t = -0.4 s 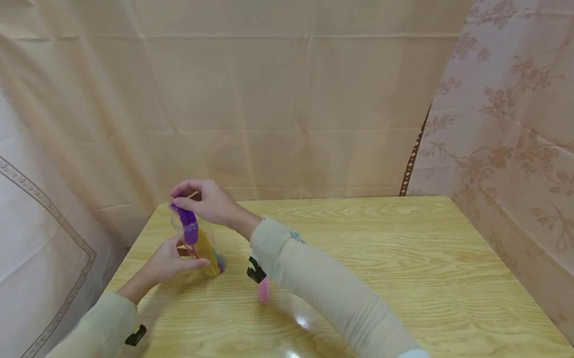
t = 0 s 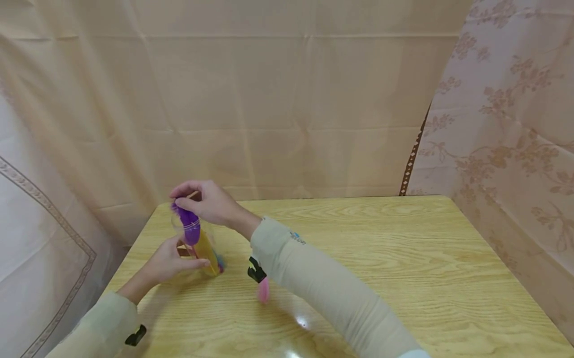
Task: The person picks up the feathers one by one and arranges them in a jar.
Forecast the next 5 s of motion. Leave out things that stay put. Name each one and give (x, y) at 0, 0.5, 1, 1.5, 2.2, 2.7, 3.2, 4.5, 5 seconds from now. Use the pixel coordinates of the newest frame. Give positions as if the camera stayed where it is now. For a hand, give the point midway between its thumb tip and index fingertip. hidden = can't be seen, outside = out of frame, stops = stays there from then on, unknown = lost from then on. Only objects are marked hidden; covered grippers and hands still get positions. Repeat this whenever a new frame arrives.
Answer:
purple feather: (190, 223) (191, 224) (191, 225) (211, 256) stops
right hand: (174, 201) (174, 203) (174, 203) (174, 202) (174, 200) (214, 184) (258, 194) (294, 241) (298, 237)

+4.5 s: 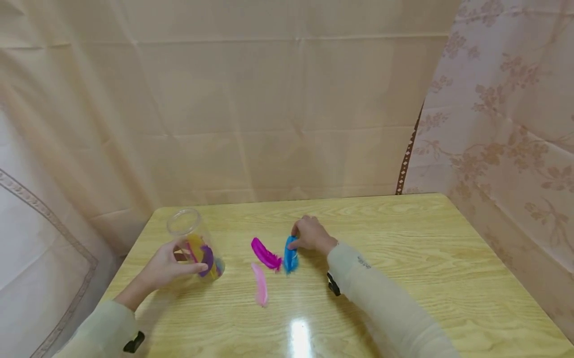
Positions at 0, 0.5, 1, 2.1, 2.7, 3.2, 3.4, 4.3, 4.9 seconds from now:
bright blue feather: (291, 255) (287, 258) (288, 258) (289, 258) (290, 261) (292, 255) (292, 249) (273, 233) (260, 224)
right hand: (291, 242) (296, 239) (295, 239) (294, 238) (295, 245) (296, 243) (293, 235) (264, 213) (252, 204)

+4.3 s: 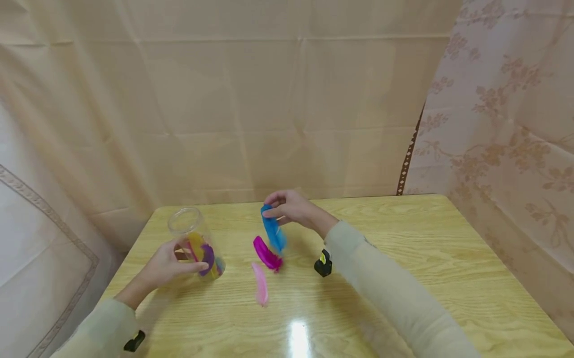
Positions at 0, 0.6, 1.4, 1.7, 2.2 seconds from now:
bright blue feather: (274, 230) (261, 221) (251, 220) (244, 220) (241, 222)
right hand: (265, 210) (253, 202) (241, 199) (234, 200) (230, 202)

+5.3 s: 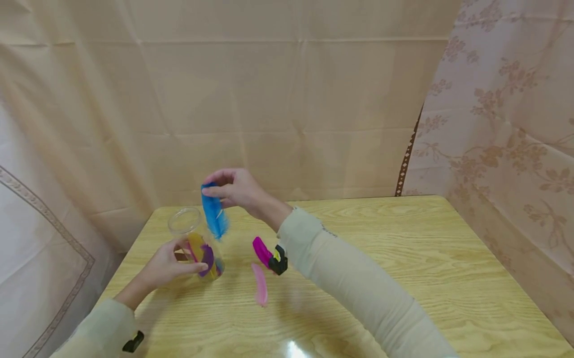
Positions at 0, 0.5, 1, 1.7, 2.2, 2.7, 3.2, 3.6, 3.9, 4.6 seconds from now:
bright blue feather: (213, 212) (209, 214) (193, 208) (183, 199) (183, 211) (189, 216) (192, 221) (203, 262) stops
right hand: (203, 188) (199, 190) (184, 184) (176, 177) (172, 192) (177, 195) (179, 196) (181, 196) (183, 195) (212, 193)

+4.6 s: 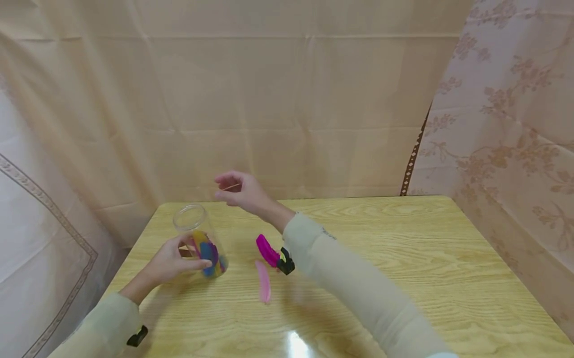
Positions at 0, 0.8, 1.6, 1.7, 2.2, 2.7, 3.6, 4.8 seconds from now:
magenta feather: (267, 253) (267, 253) (271, 259) (271, 260) (275, 264) stops
right hand: (216, 189) (254, 231) (259, 250) stops

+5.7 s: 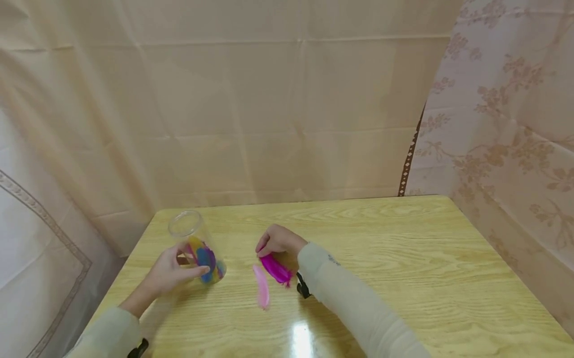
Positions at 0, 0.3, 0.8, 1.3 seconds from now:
magenta feather: (274, 267) (274, 262) (260, 247) (230, 227)
right hand: (259, 255) (258, 247) (244, 230) (219, 206)

